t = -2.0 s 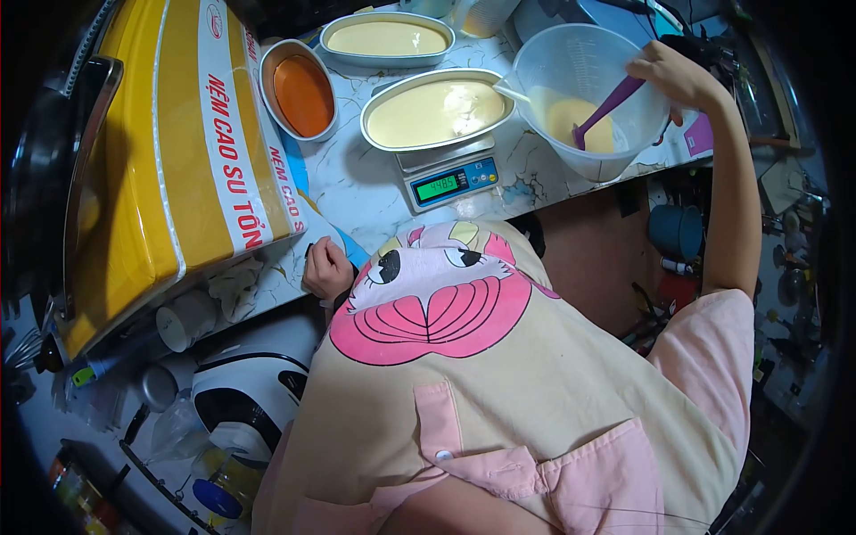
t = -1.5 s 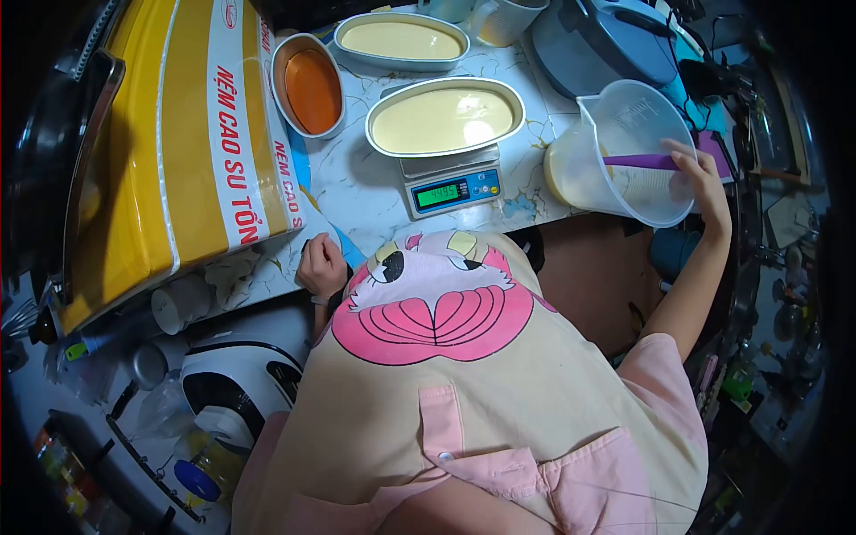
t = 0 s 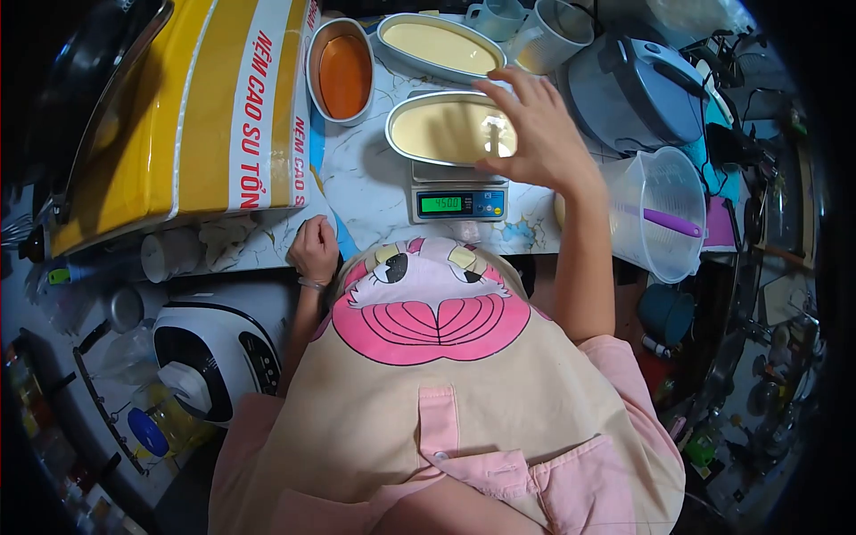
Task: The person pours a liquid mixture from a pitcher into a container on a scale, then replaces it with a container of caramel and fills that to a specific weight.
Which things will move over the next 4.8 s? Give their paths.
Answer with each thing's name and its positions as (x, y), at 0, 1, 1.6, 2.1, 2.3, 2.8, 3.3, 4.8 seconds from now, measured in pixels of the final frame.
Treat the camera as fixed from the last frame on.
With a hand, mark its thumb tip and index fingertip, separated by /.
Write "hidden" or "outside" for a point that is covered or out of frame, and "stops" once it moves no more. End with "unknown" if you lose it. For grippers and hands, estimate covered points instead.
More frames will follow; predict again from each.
oval metal pan of custard: (452, 130) (456, 99) (460, 42) (464, 32) (463, 29) (459, 26) (462, 32) (462, 32)
oval metal pan with caramel base: (341, 72) (341, 72) (341, 72) (341, 72) (341, 72) (341, 72) (338, 59) (446, 145)
left hand: (323, 220)/(323, 217) (322, 222)/(323, 219) (321, 223)/(322, 220) (322, 223)/(322, 220) (322, 223)/(323, 220) (322, 224)/(323, 220) (323, 224)/(324, 221) (370, 121)/(382, 119)
right hand: (491, 150)/(488, 82) (475, 138)/(480, 68) (443, 62)/(492, 28) (443, 44)/(490, 29) (438, 37)/(491, 24) (426, 38)/(496, 14) (311, 103)/(351, 28) (500, 189)/(477, 108)

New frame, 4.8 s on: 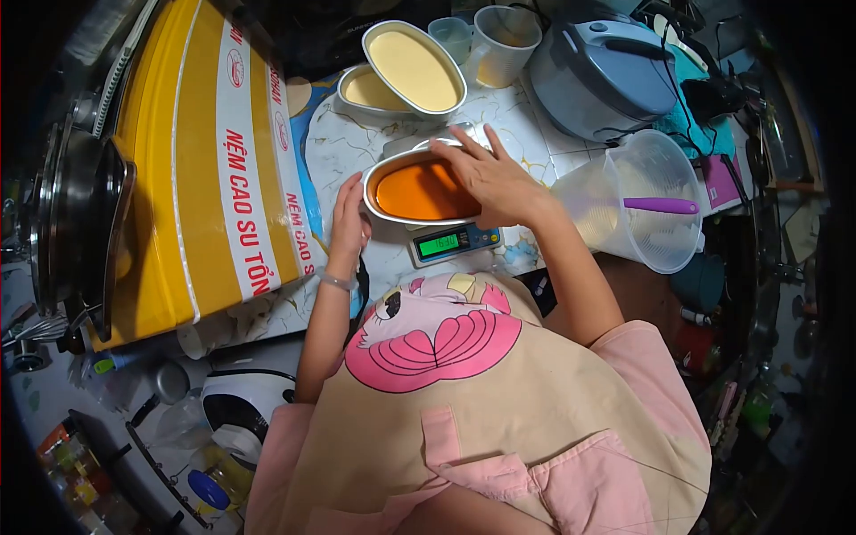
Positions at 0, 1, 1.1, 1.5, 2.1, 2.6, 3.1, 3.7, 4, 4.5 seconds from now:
clear plastic measuring pitcher with purple spatula: (629, 201) (629, 201) (629, 201) (629, 201) (629, 201) (629, 201) (629, 201) (630, 206) (627, 188) (624, 161)
oval metal pan with caramel base: (428, 187) (440, 168) stops
left hand: (351, 185)/(363, 178) (361, 188)/(382, 191) (363, 188)/(381, 188) (356, 194)/(371, 190) (364, 254)/(365, 248) (387, 247)/(387, 236) (358, 272)/(360, 262) (353, 274)/(355, 265) stops
right hand: (486, 220)/(441, 149) (531, 154)/(510, 150) (531, 155)/(513, 151) (515, 184)/(518, 174) (486, 236)/(501, 220) (544, 256)/(534, 259) (700, 207)/(720, 199) (682, 206)/(674, 192) (685, 190)/(675, 176) (695, 147)/(682, 130)

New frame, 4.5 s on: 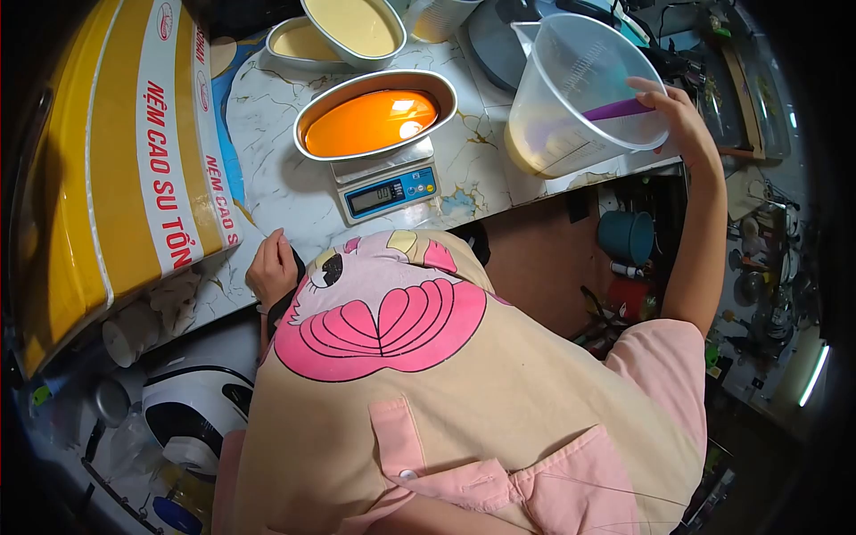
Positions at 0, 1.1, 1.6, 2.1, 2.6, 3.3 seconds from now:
clear plastic measuring pitcher with purple spatula: (582, 98) (566, 125) (566, 129) (563, 127) (554, 97) (513, 115)
right hand: (645, 96)/(630, 83) (632, 144)/(620, 133) (625, 148)/(615, 137) (624, 147)/(614, 136) (621, 80)/(616, 66) (571, 69)/(589, 83)

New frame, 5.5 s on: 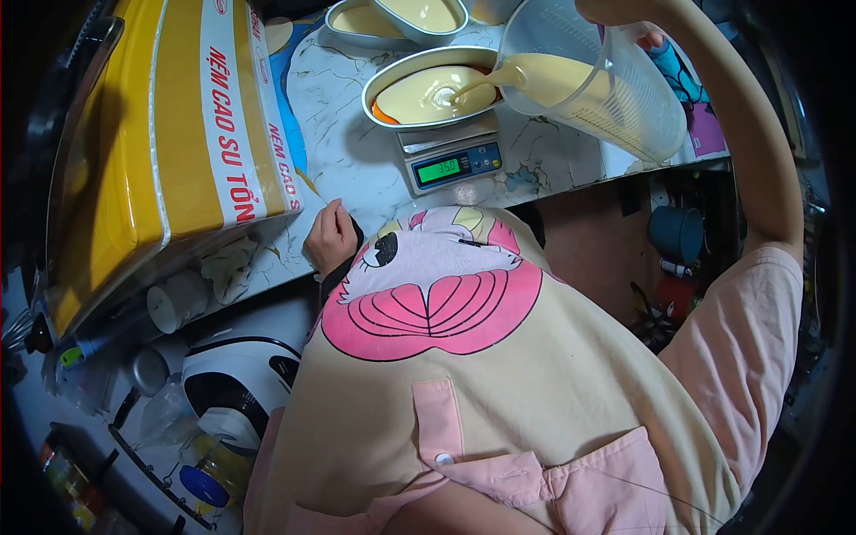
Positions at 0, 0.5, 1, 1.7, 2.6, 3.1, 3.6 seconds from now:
right hand: (605, 14)/(620, 32) (603, 10)/(618, 28) (600, 8)/(620, 25) (602, 3)/(615, 16) (604, 4)/(619, 17) outside/(617, 14) outside/(614, 12)

